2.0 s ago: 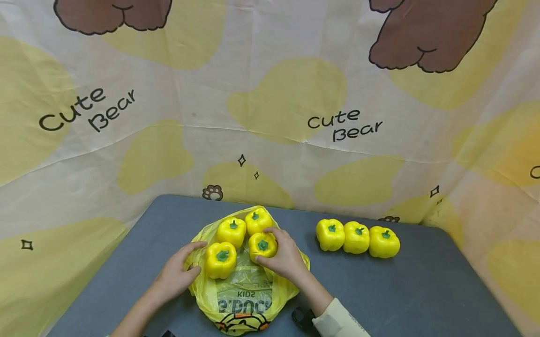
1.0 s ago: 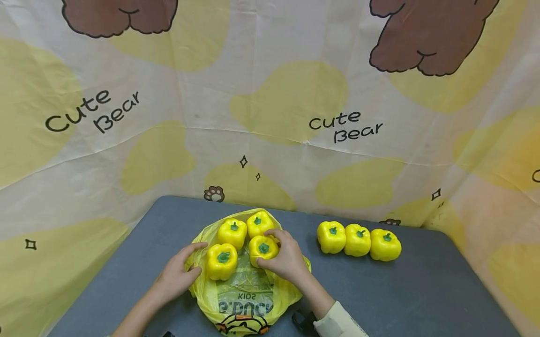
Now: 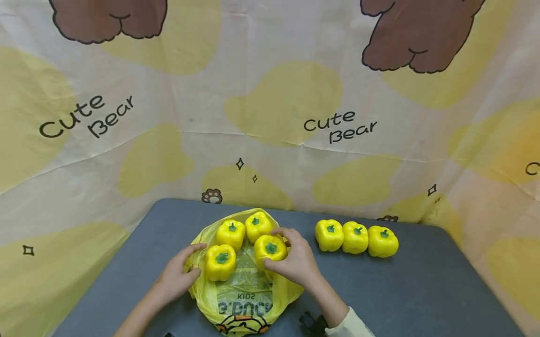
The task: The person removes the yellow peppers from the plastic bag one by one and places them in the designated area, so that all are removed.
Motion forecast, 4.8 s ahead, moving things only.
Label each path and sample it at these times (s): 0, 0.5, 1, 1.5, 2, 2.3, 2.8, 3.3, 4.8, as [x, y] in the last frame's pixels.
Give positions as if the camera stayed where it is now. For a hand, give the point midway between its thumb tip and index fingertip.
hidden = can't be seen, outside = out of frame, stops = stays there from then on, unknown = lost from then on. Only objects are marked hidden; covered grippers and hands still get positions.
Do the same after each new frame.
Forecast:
yellow bell pepper: [270, 250] [283, 250] [301, 250] [317, 255] [324, 258] [326, 258] stops
right hand: [264, 249] [277, 247] [295, 248] [312, 252] [319, 256] [321, 257] [322, 257] [322, 257] [306, 246]

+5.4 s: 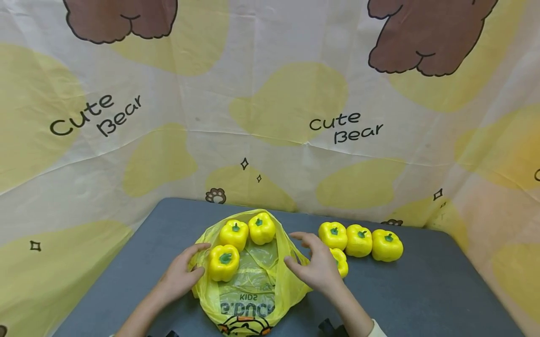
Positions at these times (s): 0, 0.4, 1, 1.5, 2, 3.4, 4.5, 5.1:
yellow bell pepper: [224, 262] [224, 262] [224, 262] [224, 262] [224, 262] [225, 264] [253, 251] [281, 241]
right hand: [284, 248] [261, 247] [232, 257] [225, 261] [222, 263] [224, 264] [253, 251] [281, 243]

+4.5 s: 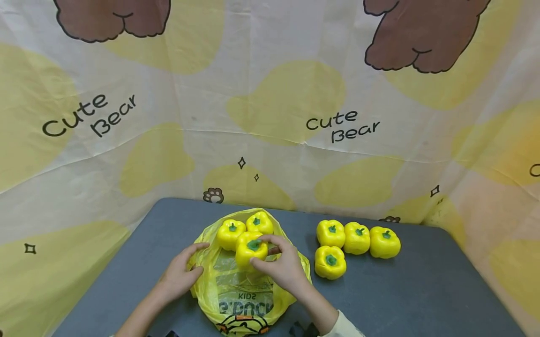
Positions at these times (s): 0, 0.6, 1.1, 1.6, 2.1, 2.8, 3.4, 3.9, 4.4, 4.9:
yellow bell pepper: [251, 251] [279, 240] [303, 236] [329, 237] [356, 243] [365, 258] [362, 265] stops
right hand: [251, 251] [279, 242] [305, 240] [333, 239] [360, 245] [367, 258] [362, 265] stops

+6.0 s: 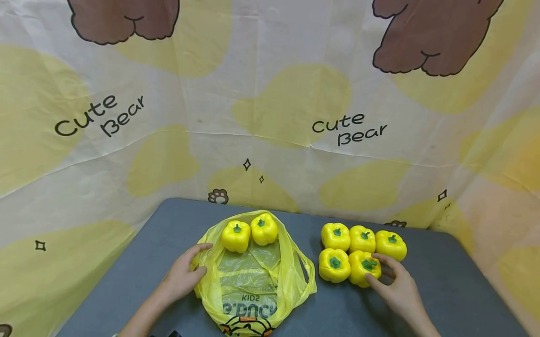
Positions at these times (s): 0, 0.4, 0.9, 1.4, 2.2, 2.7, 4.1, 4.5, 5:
right hand: [365, 264] [362, 258] [340, 247] [305, 231] [262, 222] [258, 224] [256, 229] [260, 231] [262, 232]

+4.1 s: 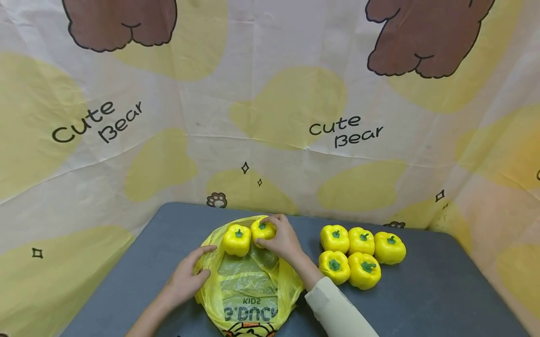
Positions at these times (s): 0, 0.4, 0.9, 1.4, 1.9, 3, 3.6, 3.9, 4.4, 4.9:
yellow bell pepper: [263, 232] [266, 235] [268, 235] [276, 235] [291, 236] [345, 241] [382, 247] [397, 253] [403, 263] [399, 268]
right hand: [255, 232] [259, 234] [261, 235] [270, 235] [285, 237] [340, 241] [380, 247] [393, 251] [400, 260] [396, 264]

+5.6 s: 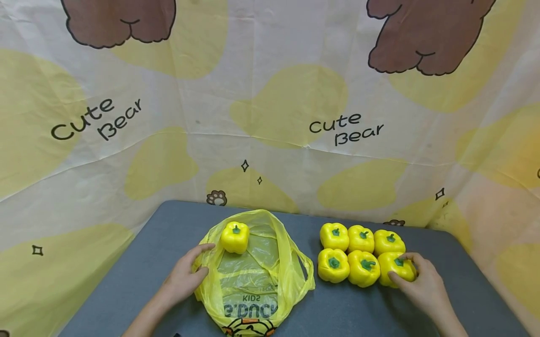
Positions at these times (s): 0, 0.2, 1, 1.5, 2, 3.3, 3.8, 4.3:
right hand: [393, 267] [393, 268] [391, 265] [381, 255] [351, 246] [268, 221] [244, 223] [235, 228]

